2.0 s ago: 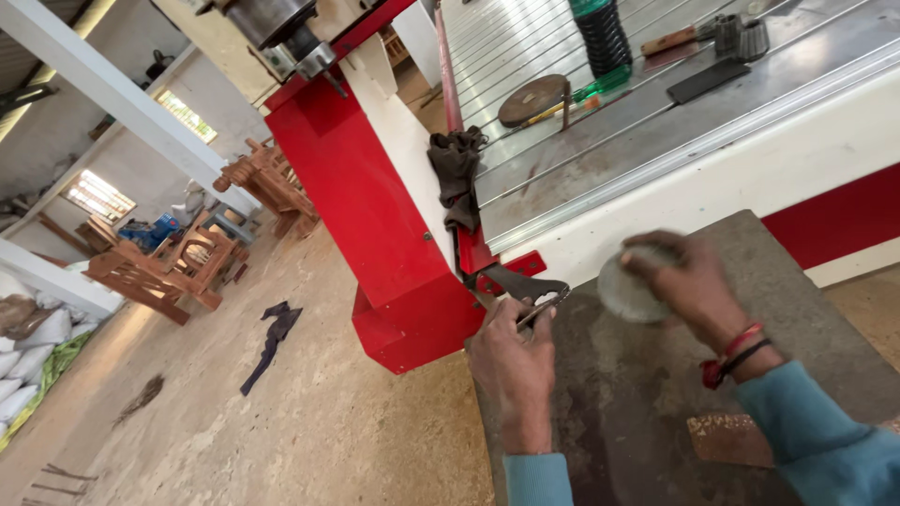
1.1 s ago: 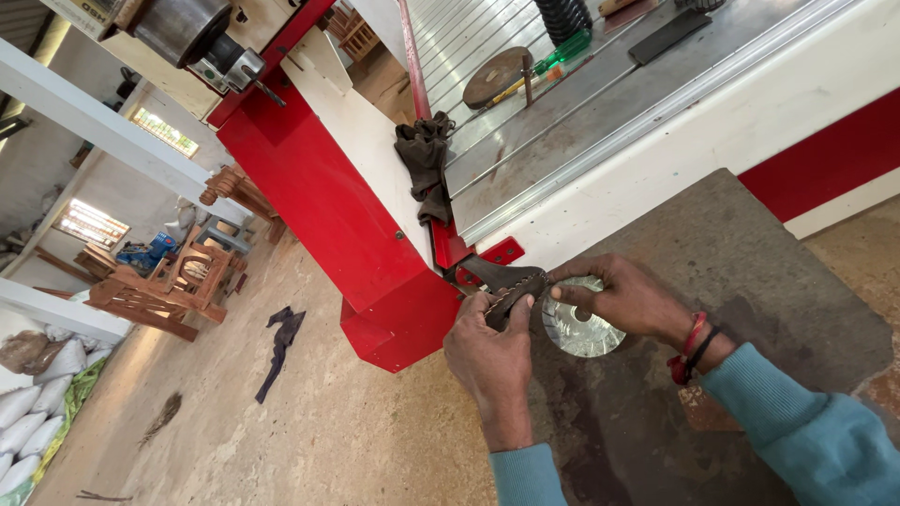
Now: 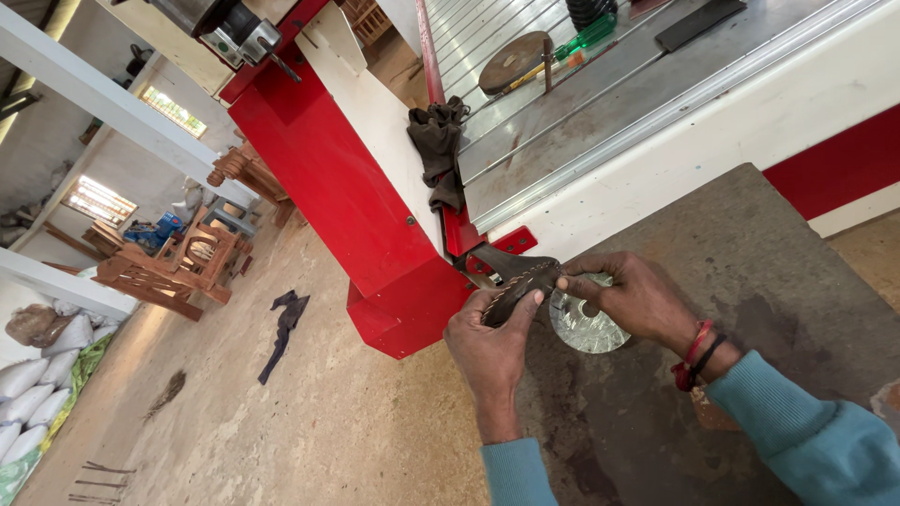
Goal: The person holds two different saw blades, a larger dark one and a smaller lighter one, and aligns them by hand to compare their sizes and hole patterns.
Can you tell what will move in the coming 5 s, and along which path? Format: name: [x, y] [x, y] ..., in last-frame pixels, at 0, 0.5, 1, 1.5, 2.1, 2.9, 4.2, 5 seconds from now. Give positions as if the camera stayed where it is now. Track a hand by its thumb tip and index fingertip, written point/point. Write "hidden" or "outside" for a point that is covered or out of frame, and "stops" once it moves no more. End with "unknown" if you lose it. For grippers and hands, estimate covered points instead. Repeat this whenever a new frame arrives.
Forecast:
small silver circular blade: [591, 309] [587, 311] [586, 307] [573, 303] [609, 260] [619, 233] [563, 218] [588, 236]
left hand: [537, 296]/[517, 290] [534, 294]/[517, 289] [535, 284]/[513, 280] [524, 283]/[506, 282] [519, 286]/[505, 286] [519, 285]/[506, 286] [519, 286]/[509, 289] [530, 285]/[514, 288]
right hand: [562, 289]/[566, 280] [559, 291]/[563, 282] [559, 281]/[559, 277] [548, 279]/[546, 272] [591, 239]/[590, 218] [596, 218]/[605, 182] [544, 202]/[562, 177] [569, 218]/[586, 191]

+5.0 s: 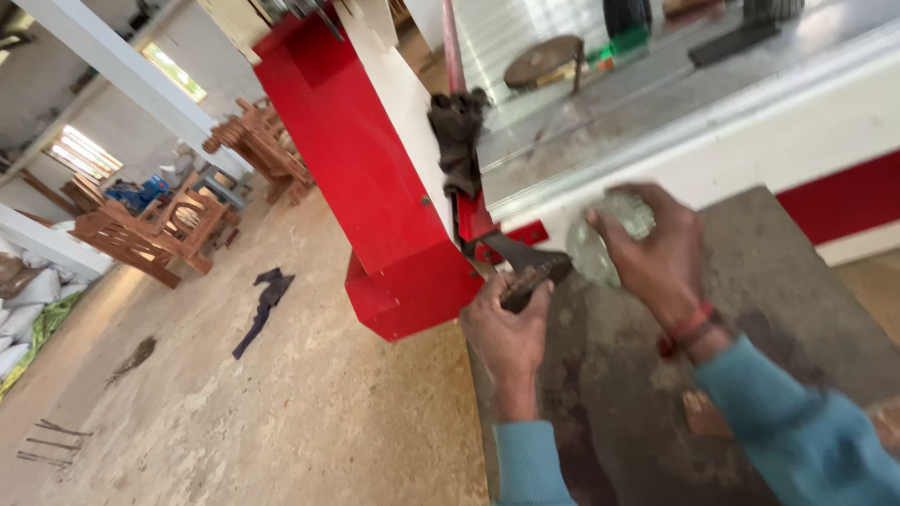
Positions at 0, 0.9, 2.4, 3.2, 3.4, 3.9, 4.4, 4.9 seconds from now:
small silver circular blade: [610, 240] [615, 243] [606, 230] [594, 226] [612, 235] [591, 221] [614, 245] [594, 227]
right hand: [593, 220]/[612, 195] [589, 209]/[610, 184] [593, 209]/[611, 189] [585, 204]/[602, 182] [597, 217]/[615, 193] [582, 200]/[600, 181] [595, 215]/[612, 192] [587, 201]/[602, 181]

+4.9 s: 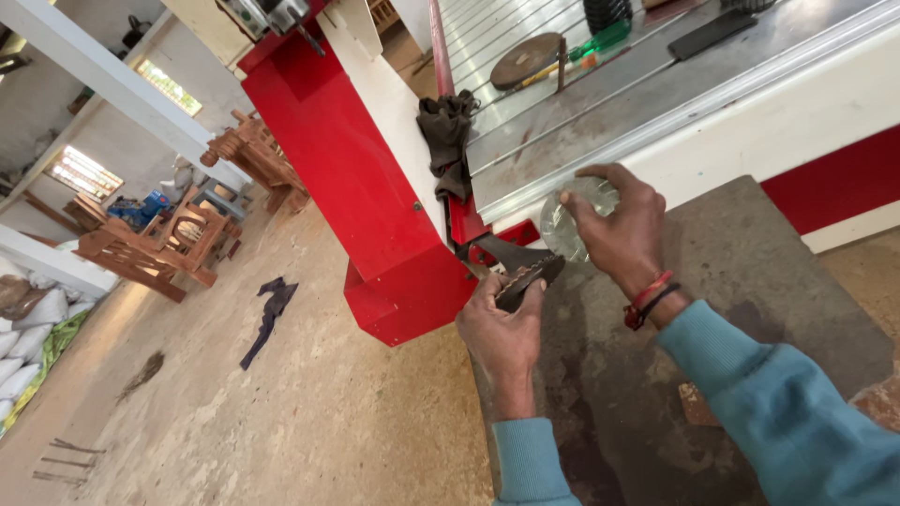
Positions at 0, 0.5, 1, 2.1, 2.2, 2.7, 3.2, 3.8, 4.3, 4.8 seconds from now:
small silver circular blade: [581, 221] [604, 237] [590, 222] [582, 221] [591, 225] [595, 231] [580, 219] [594, 227] [586, 218] [607, 235]
right hand: [572, 195]/[587, 175] [577, 203]/[597, 179] [575, 199]/[593, 178] [573, 195]/[588, 174] [575, 202]/[590, 180] [581, 208]/[597, 186] [568, 192]/[585, 172] [579, 205]/[595, 183] [575, 197]/[591, 174] [590, 210]/[607, 187]

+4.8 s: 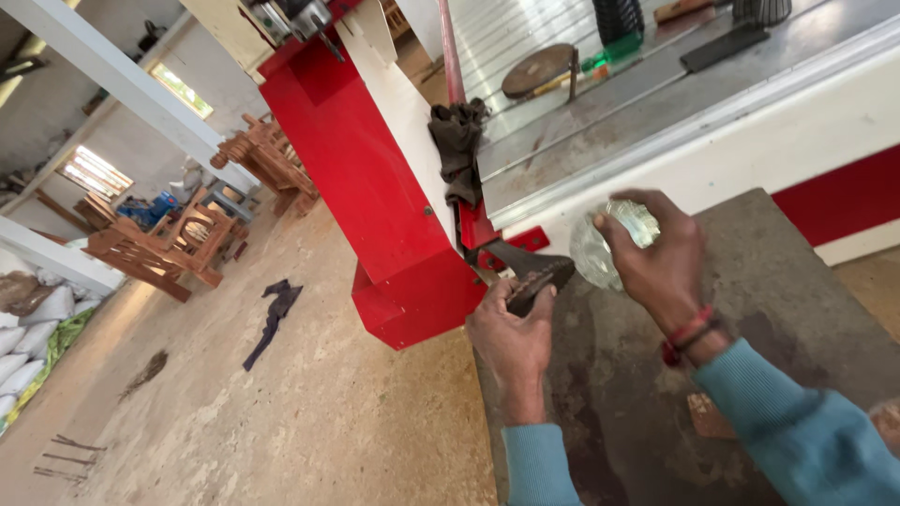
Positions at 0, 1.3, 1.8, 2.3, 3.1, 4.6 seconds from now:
small silver circular blade: [616, 246] [602, 235] [606, 240] [644, 281] [601, 314] [617, 236]
dark blade-like piece with stitched edge: [536, 274] [533, 274] [532, 272] [531, 270] [534, 279] [512, 265]
left hand: [547, 288]/[531, 285] [547, 288]/[532, 286] [544, 288]/[528, 279] [547, 294]/[536, 292] [547, 292]/[532, 293] [530, 274]/[513, 272]
right hand: [599, 221]/[617, 199] [584, 204]/[599, 184] [594, 222]/[610, 201] [625, 257]/[622, 240] [577, 289]/[579, 283] [593, 222]/[596, 189]

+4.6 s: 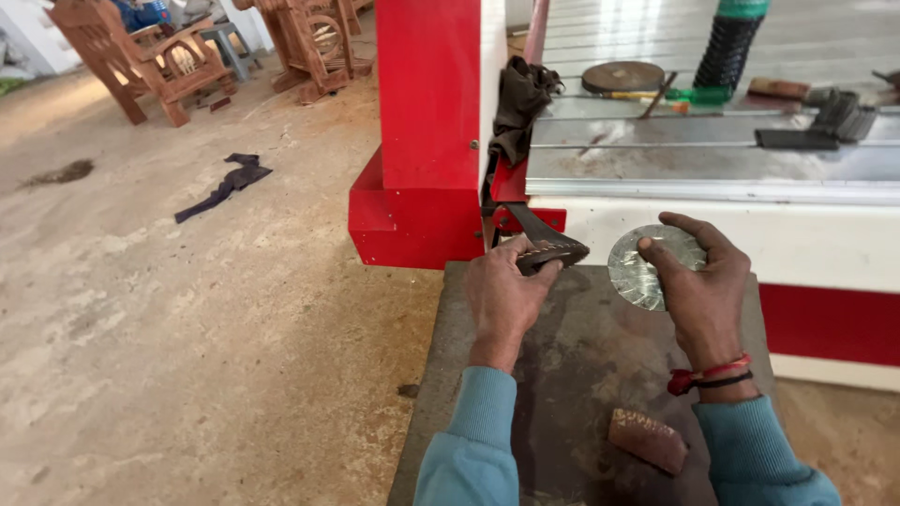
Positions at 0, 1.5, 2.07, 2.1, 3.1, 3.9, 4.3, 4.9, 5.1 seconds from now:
small silver circular blade: [657, 267] [637, 264] [638, 256] [640, 265] [651, 269] [640, 267] [638, 268] [635, 262] [626, 240]
right hand: [644, 245]/[661, 219] [628, 233]/[647, 222] [628, 226]/[648, 218] [630, 229]/[650, 221] [646, 250]/[654, 239] [626, 237]/[650, 218] [627, 237]/[648, 224] [624, 224]/[649, 208] [624, 215]/[645, 204]

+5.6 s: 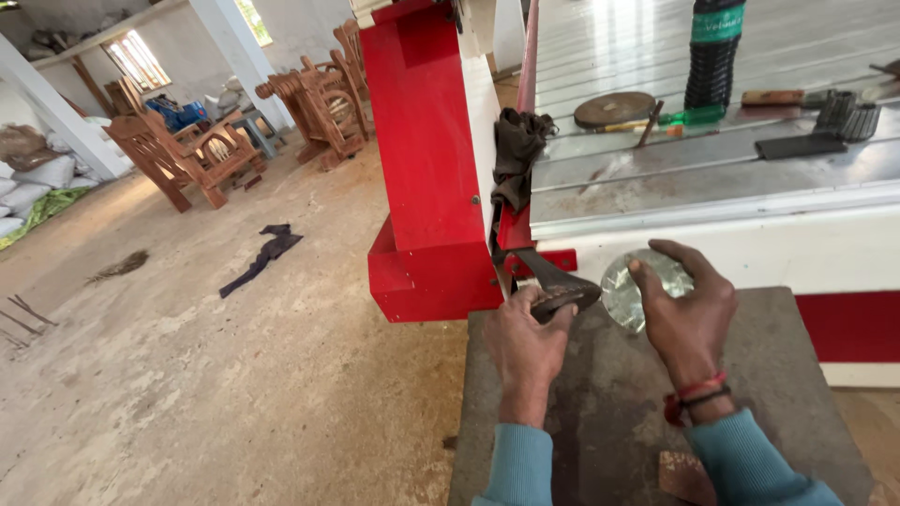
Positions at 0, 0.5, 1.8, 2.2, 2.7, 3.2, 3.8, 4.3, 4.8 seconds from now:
small silver circular blade: [647, 290] [629, 263] [637, 272] [633, 267] [647, 286] [676, 306] [655, 300] [645, 279] [648, 289]
right hand: [631, 258]/[652, 240] [622, 239]/[642, 222] [631, 252]/[650, 236] [625, 241]/[645, 225] [636, 255]/[657, 238] [663, 277]/[683, 262] [637, 277]/[657, 254] [632, 258]/[654, 237] [633, 257]/[656, 241]

